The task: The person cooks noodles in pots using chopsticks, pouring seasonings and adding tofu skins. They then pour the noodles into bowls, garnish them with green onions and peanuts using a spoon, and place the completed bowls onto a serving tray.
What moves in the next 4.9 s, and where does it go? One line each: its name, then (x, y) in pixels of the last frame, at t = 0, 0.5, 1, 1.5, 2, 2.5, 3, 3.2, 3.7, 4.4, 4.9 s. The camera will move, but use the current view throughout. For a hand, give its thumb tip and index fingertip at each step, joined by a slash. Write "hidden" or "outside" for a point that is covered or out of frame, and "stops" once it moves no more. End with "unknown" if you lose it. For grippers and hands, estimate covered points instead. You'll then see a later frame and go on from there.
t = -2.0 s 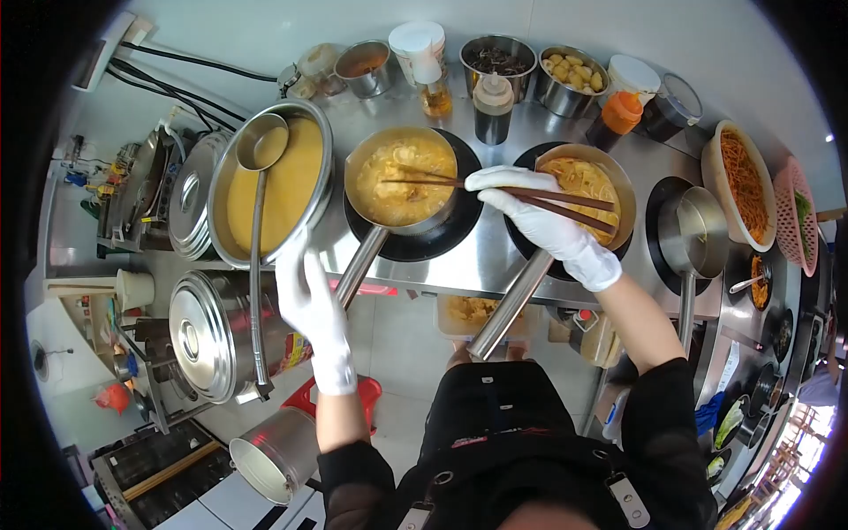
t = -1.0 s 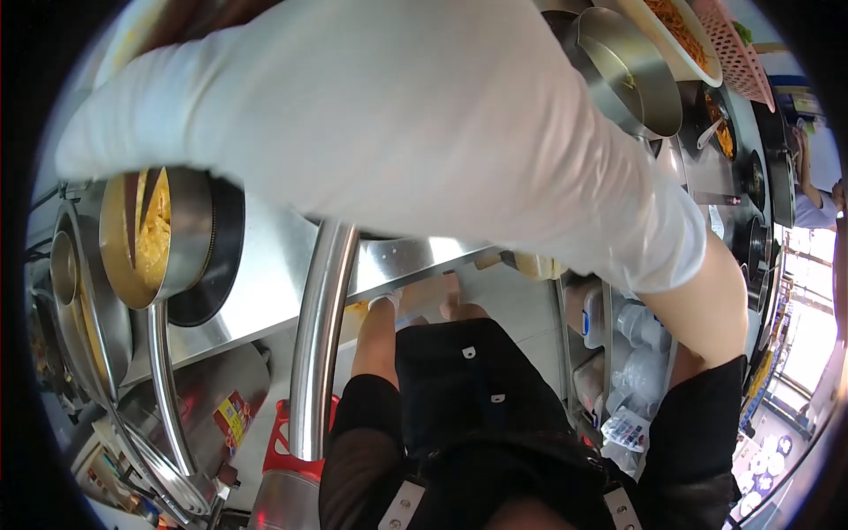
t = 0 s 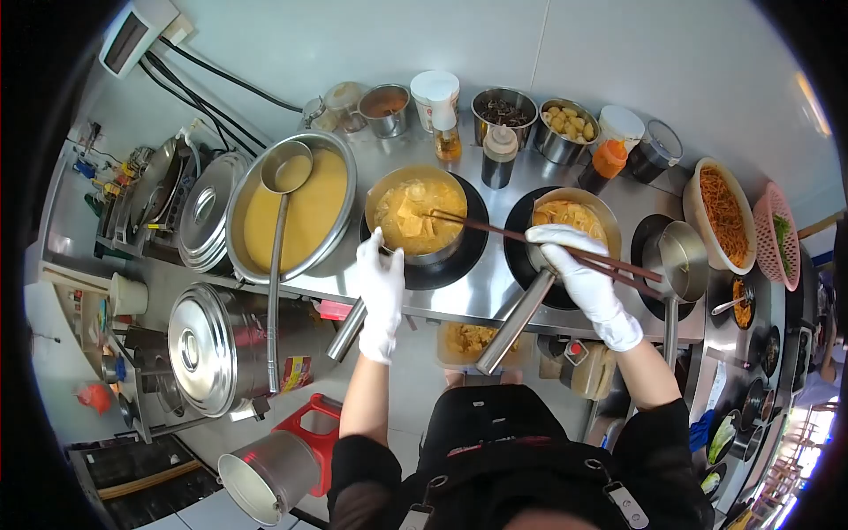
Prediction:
long brown wooden chopsticks: (543, 244) (488, 241) (474, 240) (490, 224) (473, 247) (498, 230) (492, 222) (497, 223) (488, 222) (492, 219) (490, 216)
left hand: (401, 256)/(382, 234) (403, 373)/(403, 366) (396, 369)/(397, 362) (392, 369)/(392, 363) (389, 371)/(389, 366) (393, 372)/(393, 367) (404, 369)/(402, 366) stops
right hand: (542, 249)/(534, 239) (486, 247)/(478, 240) (464, 240)/(459, 233) (474, 226)/(469, 221) (466, 247)/(463, 239) (485, 230)/(486, 225) (474, 221)/(474, 214) (478, 223)/(477, 217) (477, 225)/(474, 216) (480, 214)/(479, 208) (488, 214)/(485, 209)

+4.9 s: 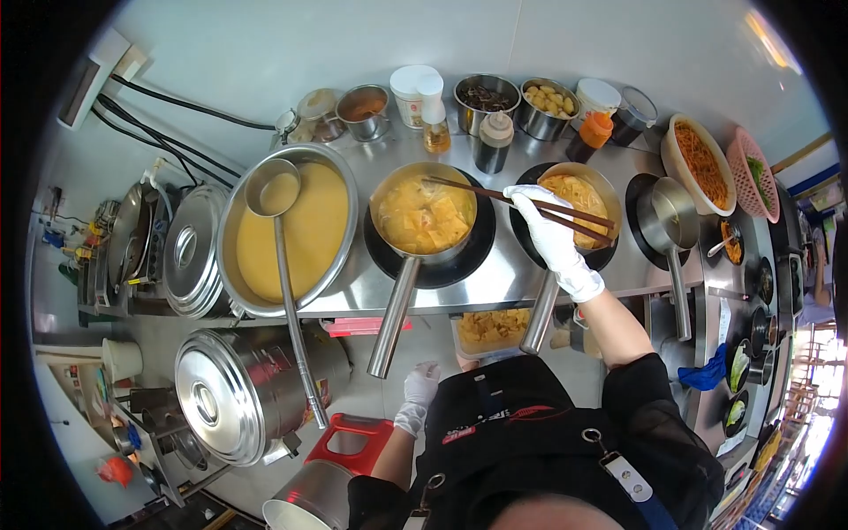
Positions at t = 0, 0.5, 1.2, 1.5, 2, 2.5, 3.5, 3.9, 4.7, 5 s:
long brown wooden chopsticks: (519, 201) (676, 237) (666, 238) (696, 228) (696, 240) (745, 323) (748, 446) (745, 453) (728, 478) (730, 480)
steel saucepan with long handle: (576, 205) (576, 205) (576, 205) (579, 208) (587, 214) (641, 217) (749, 385) (754, 397) (760, 382) (759, 382)
left hand: (438, 368)/(435, 364) (449, 350)/(447, 344) (493, 321)/(499, 322) (546, 293)/(554, 294) (591, 326)/(585, 320) (613, 350)/(606, 336) (726, 438)/(723, 430) (737, 435)/(736, 429) (748, 408)/(749, 402) (748, 407)/(748, 401)
right hand: (517, 200)/(512, 196) (683, 239)/(676, 231) (665, 241)/(661, 234) (700, 228)/(694, 225) (694, 236)/(688, 238) (737, 320)/(740, 308) (748, 456)/(748, 450) (743, 468)/(743, 461) (725, 494)/(726, 488) (731, 487)/(731, 483)

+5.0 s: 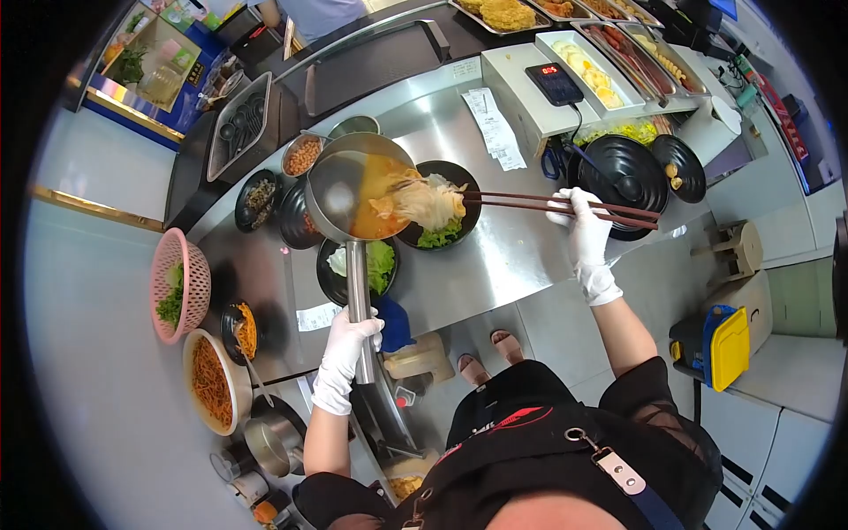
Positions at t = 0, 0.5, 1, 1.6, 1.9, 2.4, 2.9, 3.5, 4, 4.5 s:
long brown wooden chopsticks: (556, 204) (540, 192) (498, 194) (500, 196) (501, 204) (534, 206) (553, 198) (522, 176) (515, 164) (563, 195)
steel saucepan with long handle: (363, 188) (363, 185) (367, 184) (373, 183) (380, 183) (383, 182) (369, 177) (367, 182) (368, 179) (376, 175)
right hand: (574, 193)/(564, 194) (512, 187)/(511, 181) (488, 198)/(477, 190) (490, 198)/(480, 192) (482, 206)/(477, 199) (523, 207)/(516, 202) (547, 196)/(538, 190) (499, 176)/(492, 174) (497, 163)/(489, 162) (543, 192)/(536, 190)

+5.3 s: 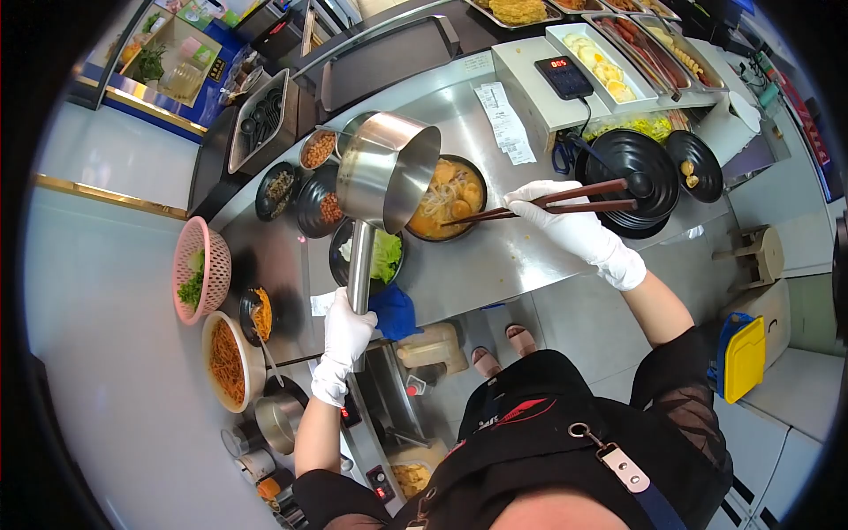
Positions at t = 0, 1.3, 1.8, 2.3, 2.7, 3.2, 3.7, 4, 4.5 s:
long brown wooden chopsticks: (537, 207) (455, 173) outside outside outside outside (307, 527) (307, 500) (290, 516)
steel saucepan with long handle: (387, 172) (278, 447) (318, 519) (320, 511) stops
small curled shrimp: hidden hidden hidden hidden hidden outside outside (318, 522) outside
left hand: (369, 314)/(357, 295) outside/(381, 514) outside outside outside outside outside outside outside
right hand: (512, 208)/(509, 205) (523, 155)/(503, 147) outside outside outside outside (294, 522)/(297, 520) (293, 495)/(296, 492) (281, 515)/(283, 512)

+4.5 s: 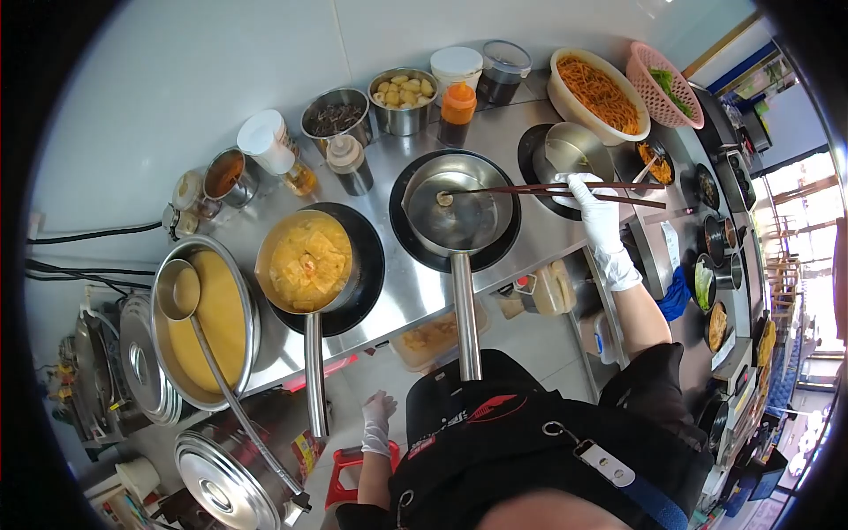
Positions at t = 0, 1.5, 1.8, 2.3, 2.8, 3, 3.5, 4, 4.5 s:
long brown wooden chopsticks: (556, 191) (545, 177) (539, 179) (526, 170) (502, 152) (526, 173) (427, 282) (382, 322) (436, 314)
small curled shrimp: (444, 199) (432, 196) (428, 197) (424, 198) (420, 198) (398, 197) (285, 273) (269, 317) (291, 317)
left hand: (381, 390)/(383, 392) (377, 386)/(381, 389) (374, 385)/(379, 389) (376, 386)/(379, 389) (375, 386)/(380, 389) (376, 388)/(380, 391) (388, 371)/(395, 372) (383, 346)/(392, 342) (380, 367)/(386, 365)
right hand: (572, 178)/(563, 179) (547, 166)/(540, 168) (538, 166)/(532, 168) (510, 163)/(509, 166) (483, 152)/(487, 155) (539, 159)/(531, 159) (436, 300)/(424, 286) (389, 333)/(371, 324) (442, 326)/(426, 316)

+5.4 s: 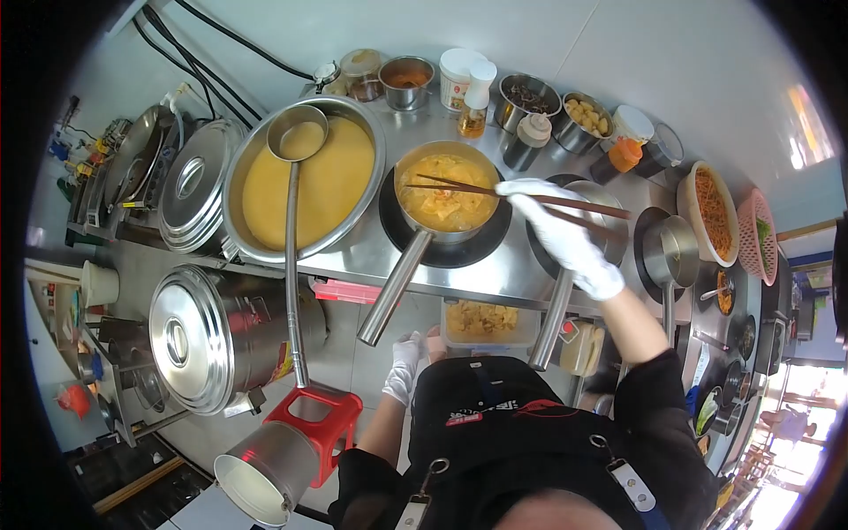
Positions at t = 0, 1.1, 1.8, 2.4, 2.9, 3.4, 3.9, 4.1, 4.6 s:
long brown wooden chopsticks: (519, 197) (546, 207) (564, 200) (569, 208) (520, 209) (543, 215) (591, 222) (583, 218) (555, 186)
left hand: (415, 331)/(420, 335) (423, 326)/(430, 330) (424, 329)/(433, 333) (432, 308)/(439, 312) (433, 314)/(442, 319) (431, 311)/(436, 316) (430, 290)/(435, 296) (431, 295)/(433, 298) (378, 350)/(381, 354)
right hand: (519, 201)/(511, 194) (539, 199)/(533, 198) (556, 197)/(547, 191) (582, 204)/(571, 200) (518, 208)/(508, 201) (545, 210)/(536, 203) (623, 226)/(615, 215) (609, 221)/(600, 210) (542, 182)/(543, 180)

